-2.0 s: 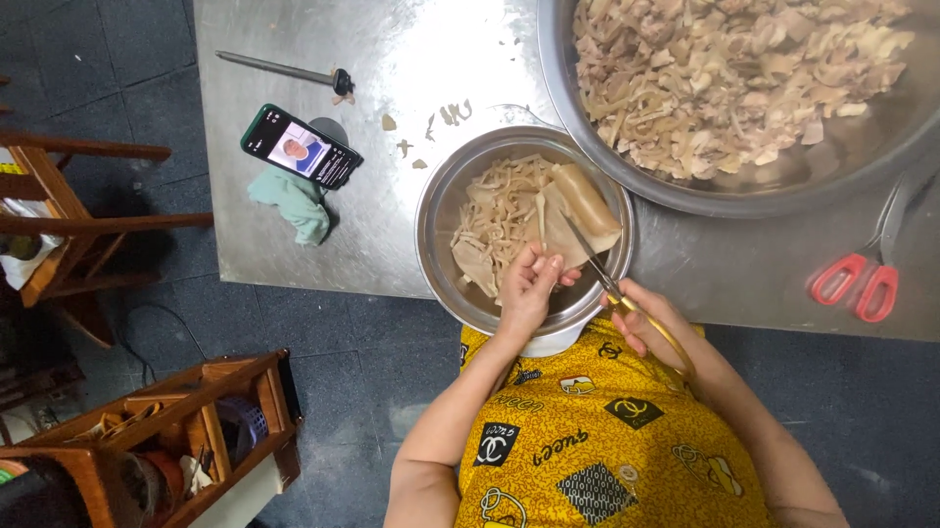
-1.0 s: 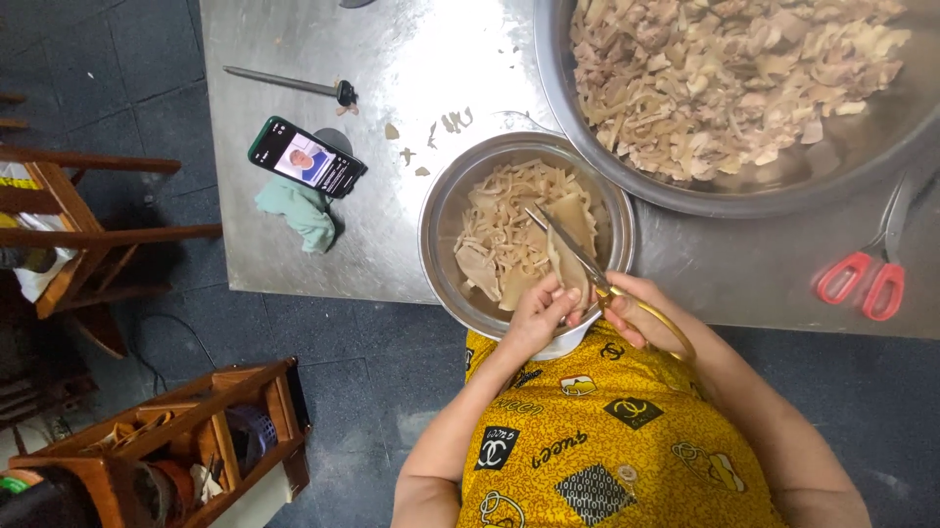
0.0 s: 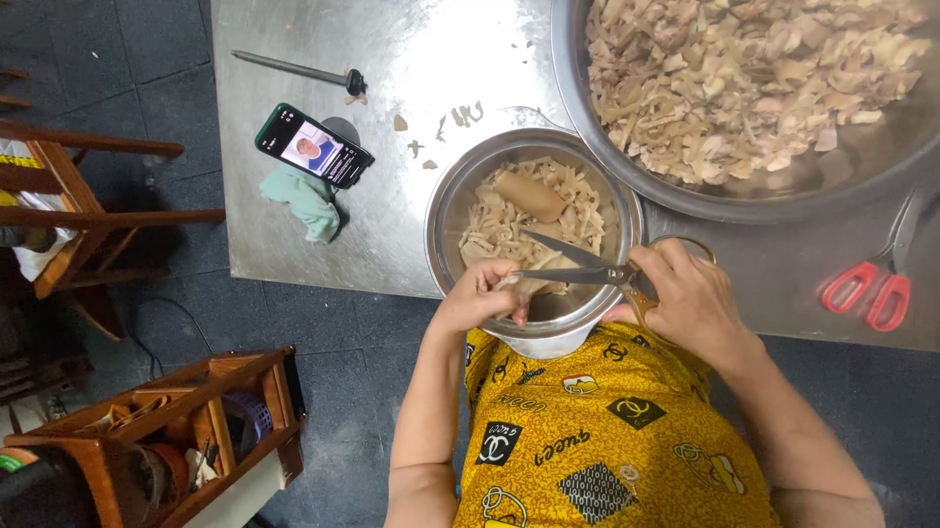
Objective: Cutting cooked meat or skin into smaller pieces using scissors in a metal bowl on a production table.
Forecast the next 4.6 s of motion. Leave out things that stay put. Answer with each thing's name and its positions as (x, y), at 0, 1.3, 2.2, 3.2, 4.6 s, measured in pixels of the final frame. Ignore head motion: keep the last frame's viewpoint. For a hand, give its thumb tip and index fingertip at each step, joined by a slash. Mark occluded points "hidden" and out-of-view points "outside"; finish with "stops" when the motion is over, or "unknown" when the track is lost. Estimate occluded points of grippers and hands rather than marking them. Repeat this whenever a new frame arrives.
gold-handled scissors: (617, 274) (601, 273) (531, 207) (516, 204) (502, 200)
flat pale piece of cooked skin: (517, 287) (528, 241) (485, 193) (448, 191) (457, 195)
left hand: (523, 304)/(514, 303) (543, 267)/(527, 277) (488, 232)/(476, 259) (463, 234)/(453, 254) (450, 205)/(454, 215)
right hand: (605, 318)/(632, 255) (576, 330)/(611, 256) (519, 262)/(552, 190) (501, 257)/(537, 191) (495, 243)/(526, 188)

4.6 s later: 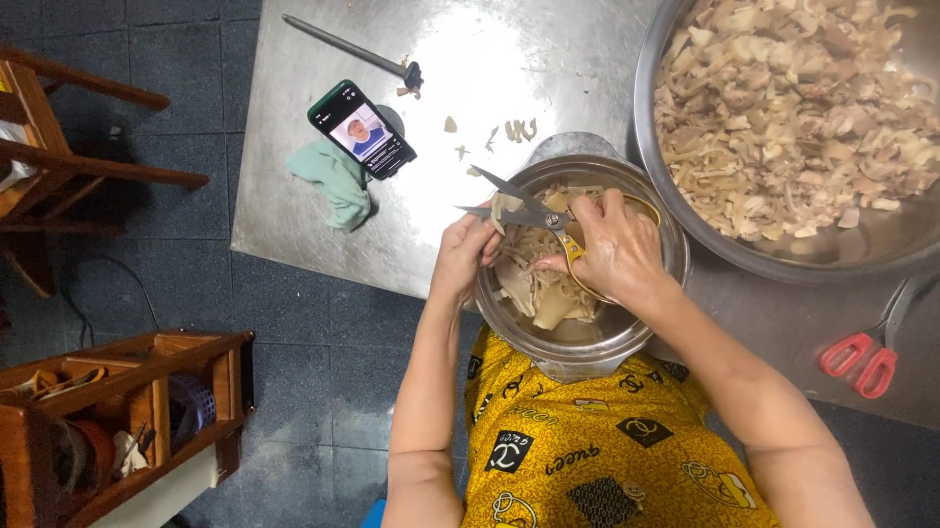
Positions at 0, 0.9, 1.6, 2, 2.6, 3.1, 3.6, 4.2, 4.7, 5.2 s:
gold-handled scissors: (555, 223) (540, 219) (532, 191) (559, 196) (638, 308) (642, 317) (641, 323) (645, 323) (650, 318) (640, 325)
flat pale piece of cooked skin: (501, 210) (488, 213) (488, 190) (490, 208) (559, 289) (572, 289) (577, 295) (577, 301) (562, 294) (588, 302)
left hand: (492, 218)/(494, 229) (487, 223)/(480, 235) (476, 196)/(486, 185) (481, 203)/(489, 190) (583, 278)/(595, 269) (579, 270)/(585, 262) (591, 280)/(597, 285) (591, 293)/(594, 290) (574, 280)/(573, 277) (600, 288)/(595, 307)
right hand: (542, 264)/(579, 216) (530, 259)/(566, 212) (518, 231)/(547, 212) (538, 215)/(552, 208) (612, 357)/(629, 297) (622, 359)/(638, 319) (617, 357)/(638, 324) (616, 364)/(640, 315) (622, 370)/(650, 313) (617, 364)/(635, 318)

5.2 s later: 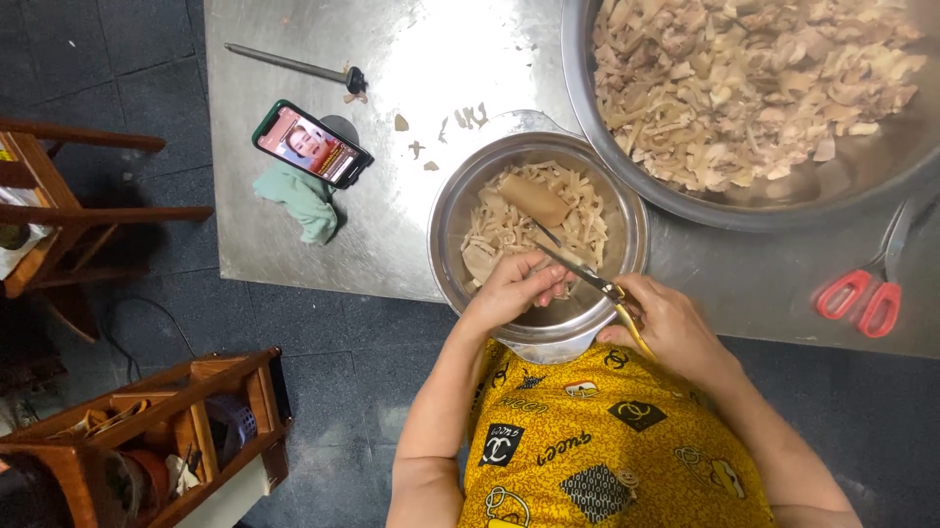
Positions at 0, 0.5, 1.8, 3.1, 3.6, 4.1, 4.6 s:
flat pale piece of cooked skin: (555, 279) (536, 275) (546, 270) (555, 272) (553, 269) stops
left hand: (565, 263)/(563, 282) (549, 263)/(546, 238) (552, 249)/(549, 236) (564, 258)/(560, 246) (560, 255)/(557, 243) (556, 247)/(549, 233) (554, 252)/(551, 243)

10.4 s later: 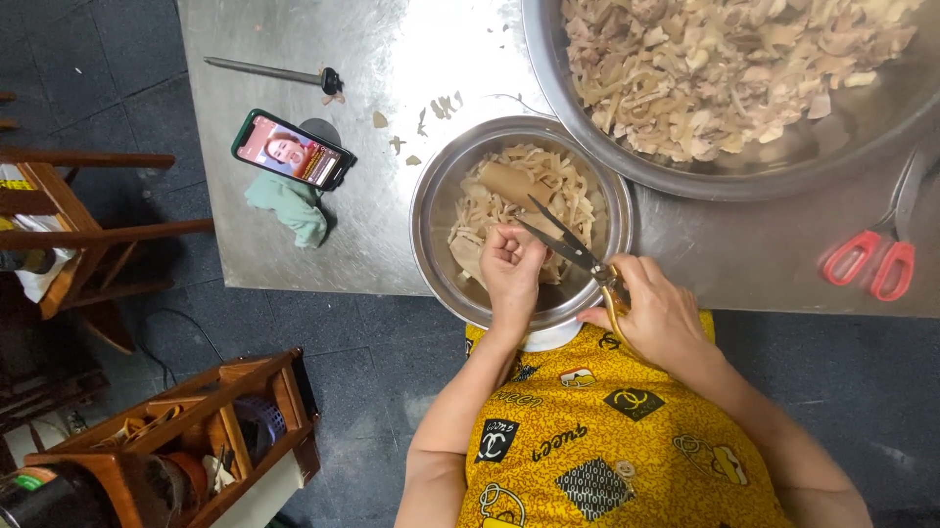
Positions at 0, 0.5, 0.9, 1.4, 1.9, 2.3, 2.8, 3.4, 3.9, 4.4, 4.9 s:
flat pale piece of cooked skin: (521, 246) (529, 244) (530, 241) (534, 244) (534, 244) (543, 243) (538, 250) (540, 246) (533, 247) (531, 246) (526, 243)
left hand: (537, 238)/(525, 235) (544, 238)/(530, 235) (538, 233)/(526, 226) (548, 235)/(540, 231) (547, 235)/(545, 238) (550, 240)/(556, 245) (543, 234)/(552, 243) (540, 237)/(550, 251) (537, 236)/(545, 239) (538, 241)/(546, 235) (534, 240)/(526, 222)
right hand: (582, 313)/(610, 265) (586, 319)/(598, 282) (587, 318)/(603, 277) (588, 313)/(607, 280) (583, 323)/(608, 264) (595, 312)/(614, 281) (585, 321)/(615, 265) (590, 312)/(611, 276) (581, 328)/(612, 263) (582, 319)/(610, 265) (590, 315)/(610, 280)

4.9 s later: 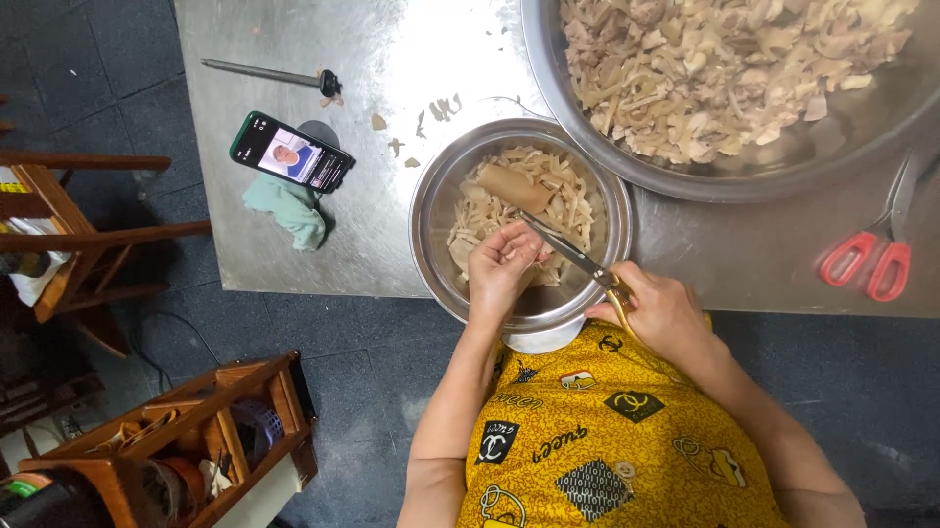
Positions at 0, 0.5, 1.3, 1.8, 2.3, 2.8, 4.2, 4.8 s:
flat pale piece of cooked skin: (526, 243) (518, 238) (519, 237) (513, 234) (509, 235) (507, 231) (512, 227) hidden
left hand: (534, 240)/(526, 223) (537, 237)/(521, 214) (538, 243)/(519, 216) (537, 239)/(511, 215) (540, 245)/(511, 217) (536, 240)/(504, 209) (535, 242)/(504, 210) (422, 150)/(404, 107)

